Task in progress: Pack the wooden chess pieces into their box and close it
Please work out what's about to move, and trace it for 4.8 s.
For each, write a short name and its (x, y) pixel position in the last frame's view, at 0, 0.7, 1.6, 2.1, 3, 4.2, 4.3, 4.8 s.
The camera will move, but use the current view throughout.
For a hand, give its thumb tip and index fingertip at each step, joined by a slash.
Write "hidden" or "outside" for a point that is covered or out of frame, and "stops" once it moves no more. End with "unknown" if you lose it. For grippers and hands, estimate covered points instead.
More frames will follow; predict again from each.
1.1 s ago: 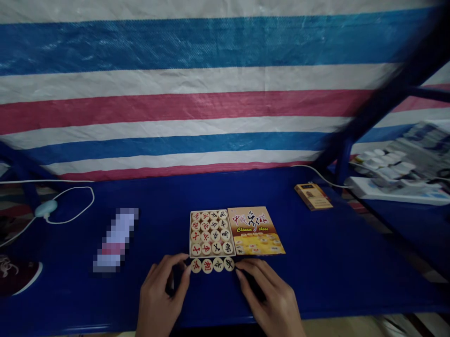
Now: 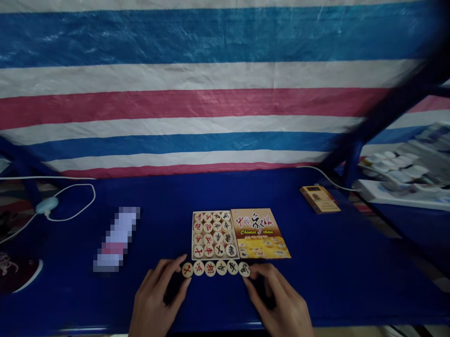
round wooden chess piece, red character: (209, 251) (209, 251) (199, 261) (209, 289) stops
round wooden chess piece, black character: (219, 250) (219, 250) (223, 265) (222, 287) stops
round wooden chess piece, red character: hidden hidden hidden (197, 240) (197, 238) (198, 284) stops
round wooden chess piece, black character: hidden hidden hidden (228, 238) (227, 237) (234, 283) stops
left hand: (183, 277)/(184, 256) (199, 253)/(198, 243) (198, 267)/(198, 256) (204, 296)/(213, 280) (198, 233)/(195, 224) (191, 295)/(194, 275) (190, 294)/(193, 274) (203, 236)/(201, 225)
right hand: (250, 282)/(250, 273) (233, 254)/(231, 238) (228, 275)/(223, 259) (231, 301)/(220, 282) (228, 232)/(228, 224) (240, 296)/(235, 273) (241, 297)/(236, 273) (230, 242)/(227, 229)

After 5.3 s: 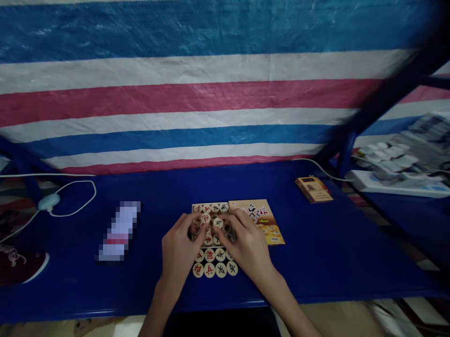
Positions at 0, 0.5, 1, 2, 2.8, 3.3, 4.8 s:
round wooden chess piece, red character: (205, 219) (185, 274) (187, 270) stops
round wooden chess piece, black character: (218, 224) (247, 270) (244, 268) stops
round wooden chess piece, red character: hidden hidden hidden (197, 219) (199, 291) (211, 288) (212, 287)
round wooden chess piece, black character: hidden hidden hidden (227, 217) (234, 289) (225, 288) (224, 286)
left hand: (203, 224)/(202, 217) (182, 278)/(182, 270) (184, 276)/(183, 267) (199, 217)/(197, 205) (192, 293)/(198, 279) (202, 296)/(209, 294) (203, 213)/(202, 208)
right hand: (222, 227)/(220, 218) (255, 284)/(251, 271) (253, 281)/(249, 274) (228, 217)/(226, 204) (244, 298)/(237, 281) (235, 298)/(226, 278) (219, 213)/(219, 207)

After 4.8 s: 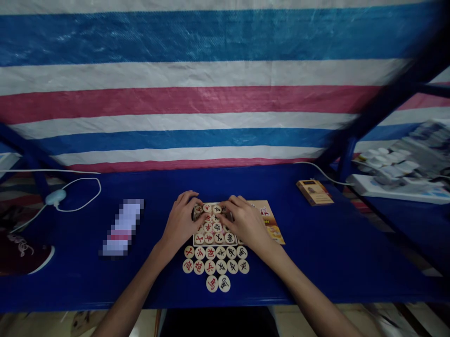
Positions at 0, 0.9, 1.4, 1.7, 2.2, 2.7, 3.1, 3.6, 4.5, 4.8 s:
round wooden chess piece, red character: (207, 208) (206, 209) (189, 288) (195, 286) (201, 283) stops
round wooden chess piece, black character: (217, 209) (215, 212) (244, 280) (239, 282) stops
left hand: (204, 212)/(204, 207) (204, 213)/(206, 207) (184, 291)/(187, 279) (188, 291)/(193, 277) (180, 279)/(187, 268) (202, 208)/(203, 208) (208, 225)/(203, 226) (210, 230)/(203, 227) (209, 227)/(207, 223) (206, 219)/(205, 214)
right hand: (220, 212)/(221, 206) (219, 217)/(217, 209) (252, 289)/(247, 276) (247, 294)/(241, 277) (253, 291)/(246, 274) (220, 216)/(221, 217) (218, 228)/(223, 225) (219, 228)/(224, 227) (221, 223)/(225, 222) (217, 230)/(226, 227)

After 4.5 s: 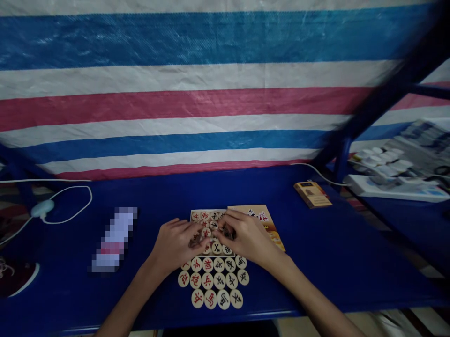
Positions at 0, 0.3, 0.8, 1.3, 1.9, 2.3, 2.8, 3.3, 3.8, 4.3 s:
left hand: (206, 236)/(203, 232) (203, 228)/(201, 222) (193, 216)/(191, 200) (192, 218)/(195, 210) (190, 272)/(183, 268) (200, 309)/(200, 314) (199, 302)/(192, 313) (177, 275)/(173, 283) (180, 280)/(177, 283) (202, 307)/(197, 308)
right hand: (218, 231)/(222, 230) (215, 239)/(223, 235) (220, 225)/(219, 217) (239, 298)/(236, 259) (237, 306)/(230, 274) (236, 304)/(229, 274) (236, 304)/(230, 275) (254, 281)/(247, 259) (247, 301)/(239, 274) (237, 313)/(230, 296)

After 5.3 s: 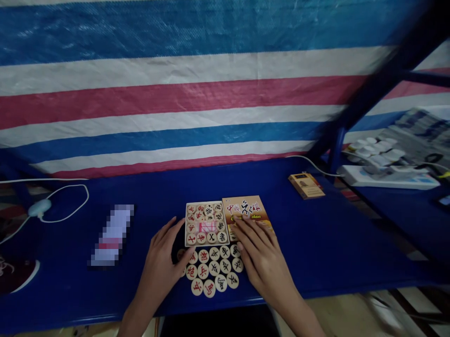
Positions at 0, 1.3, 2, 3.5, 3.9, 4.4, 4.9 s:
round wooden chess piece, red character: (200, 216) (200, 216) (200, 216) (198, 214) (196, 216) (202, 254) (201, 253)
round wooden chess piece, black character: (209, 212) (209, 212) (209, 212) (207, 211) (206, 215) (213, 251) (212, 251)
left hand: (188, 245)/(185, 221) (198, 298)/(193, 288) (193, 290)/(193, 283) (194, 219)/(194, 212) (195, 223)/(194, 214) (196, 263)/(198, 251) (192, 252)/(196, 246)
right hand: (242, 248)/(231, 227) (227, 298)/(222, 273) (227, 292)/(218, 278) (207, 216)/(207, 209) (209, 221)/(207, 213) (222, 261)/(217, 249) (223, 257)/(215, 247)

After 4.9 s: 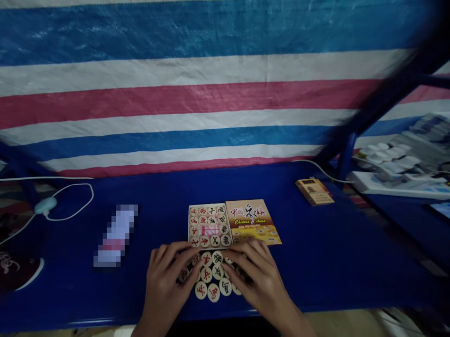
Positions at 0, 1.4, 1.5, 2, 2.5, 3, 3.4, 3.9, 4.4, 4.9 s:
round wooden chess piece, red character: hidden (183, 239) (179, 247) (194, 258) stops
round wooden chess piece, black character: hidden (226, 236) (230, 244) (231, 256) stops
round wooden chess piece, red character: (203, 212) (203, 212) (203, 212) (203, 212) (203, 212) (202, 212) (203, 214) (207, 246) (204, 250) (181, 255)
round wooden chess piece, black character: (212, 211) (212, 211) (212, 211) (212, 211) (212, 211) (212, 212) (212, 215) (216, 248) (215, 252) (243, 259)
left hand: (196, 257)/(200, 251) (181, 247)/(181, 232) (177, 257)/(177, 243) (191, 267)/(196, 254) (181, 258)/(188, 247) (205, 214)/(202, 210) (204, 219)/(204, 213) (208, 252)/(212, 238) (202, 256)/(203, 244) (179, 263)/(182, 248)
right hand: (229, 264)/(221, 253) (230, 242)/(227, 229) (235, 252)/(232, 239) (239, 266)/(233, 249) (247, 259)/(239, 247) (216, 215)/(215, 211) (215, 218)/(215, 213) (221, 254)/(215, 239) (223, 259)/(215, 244) (252, 270)/(245, 252)

